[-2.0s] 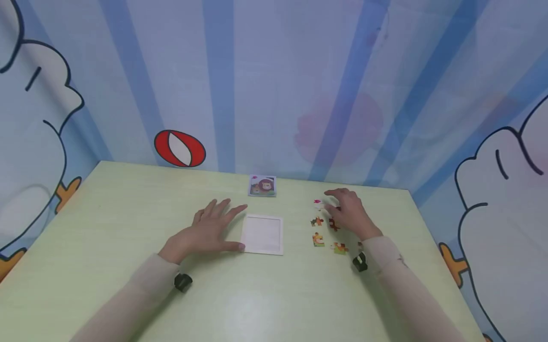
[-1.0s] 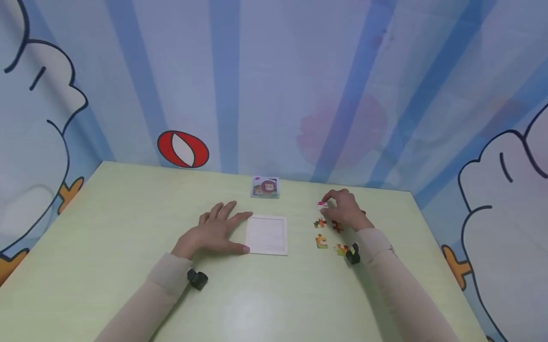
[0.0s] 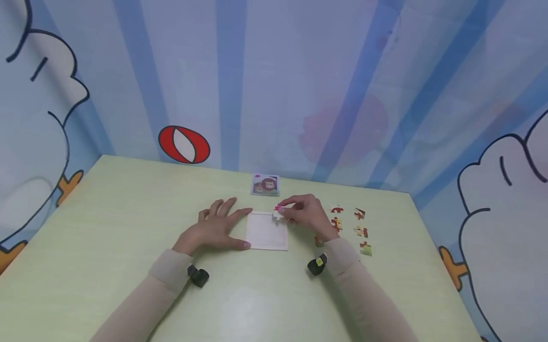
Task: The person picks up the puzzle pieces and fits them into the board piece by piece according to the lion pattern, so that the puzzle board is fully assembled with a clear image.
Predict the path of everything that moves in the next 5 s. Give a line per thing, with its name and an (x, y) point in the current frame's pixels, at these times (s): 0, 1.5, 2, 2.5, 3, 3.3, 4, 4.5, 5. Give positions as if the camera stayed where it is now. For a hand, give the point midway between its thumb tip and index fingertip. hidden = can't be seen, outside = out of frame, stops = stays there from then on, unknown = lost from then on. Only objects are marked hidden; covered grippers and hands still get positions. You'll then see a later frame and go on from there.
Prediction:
white puzzle piece with pink mark: (278, 213) (256, 219) stops
right hand: (277, 206) (259, 210) (259, 212) (259, 211) (269, 202) (292, 199) (329, 202) (330, 204) (325, 203)

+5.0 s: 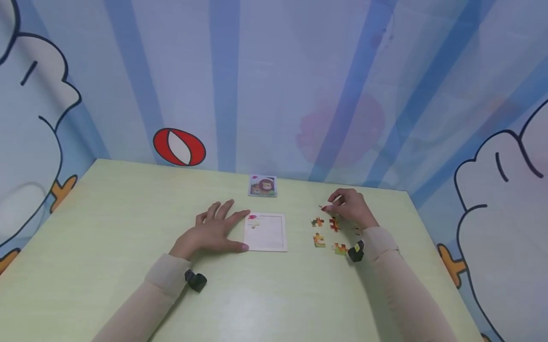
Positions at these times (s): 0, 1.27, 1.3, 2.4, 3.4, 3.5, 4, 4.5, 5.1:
white puzzle piece with red-brown mane: (326, 207) (279, 214) (277, 214) (265, 220) stops
right hand: (323, 202) (282, 207) (281, 208) (267, 213) (267, 213) (268, 214) (268, 214) (271, 209) (297, 202)

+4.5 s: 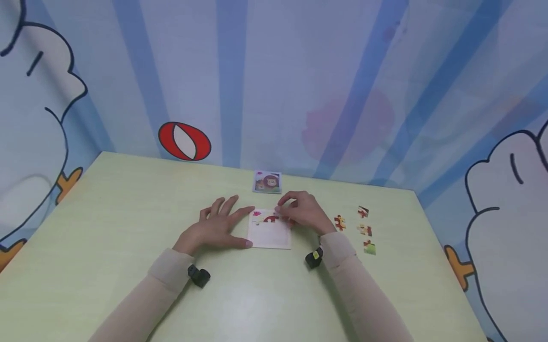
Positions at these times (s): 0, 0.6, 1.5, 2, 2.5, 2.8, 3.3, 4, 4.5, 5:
puzzle piece with dark green corner and brown mane: (363, 212) (363, 212) (364, 211) (364, 211) (364, 210) (361, 208) (342, 205) (317, 205) (300, 211) (291, 215)
right hand: (276, 206) (302, 199) (341, 199) (355, 203) (354, 208) (350, 205) (334, 198) (312, 200) (298, 206) (288, 208)

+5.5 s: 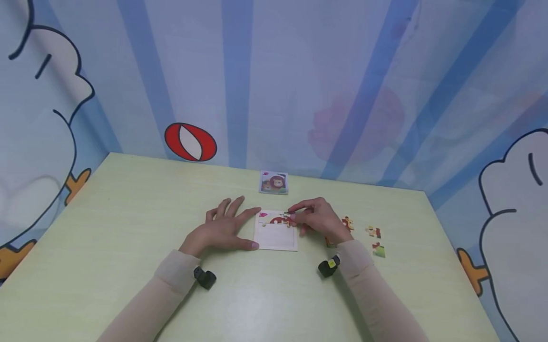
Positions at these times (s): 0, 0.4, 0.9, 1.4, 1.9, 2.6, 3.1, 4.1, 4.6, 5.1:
green and orange puzzle piece: (329, 221) (329, 221) (329, 221) (329, 221) (329, 221) (329, 221) (329, 221) (325, 214) (316, 209) (300, 213)
right hand: (287, 211) (285, 213) (285, 211) (287, 212) (287, 210) (313, 207) (324, 212) (323, 208) (315, 205) (302, 208)

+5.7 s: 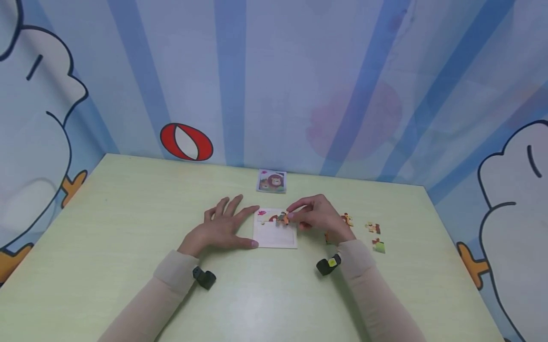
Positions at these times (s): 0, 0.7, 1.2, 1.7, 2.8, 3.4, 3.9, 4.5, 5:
green and orange puzzle piece: (283, 219) (267, 226) stops
right hand: (286, 211) (272, 217) (268, 218) (267, 219) (269, 219) (266, 218) (266, 220) (267, 215) (288, 211)

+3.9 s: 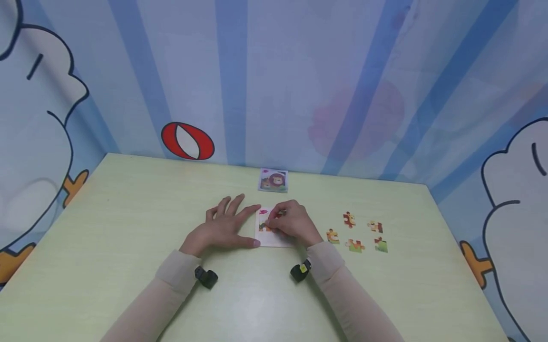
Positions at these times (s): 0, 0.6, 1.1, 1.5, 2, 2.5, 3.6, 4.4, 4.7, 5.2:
red and yellow lion-face puzzle piece: (349, 219) (349, 219) (349, 219) (349, 219) (349, 219) (349, 220) (341, 213) (318, 213) (309, 214) (298, 219)
right hand: (268, 219) (268, 215) (290, 210) (314, 206) (336, 206) (342, 214) (337, 207) (315, 206) (306, 208) (295, 210)

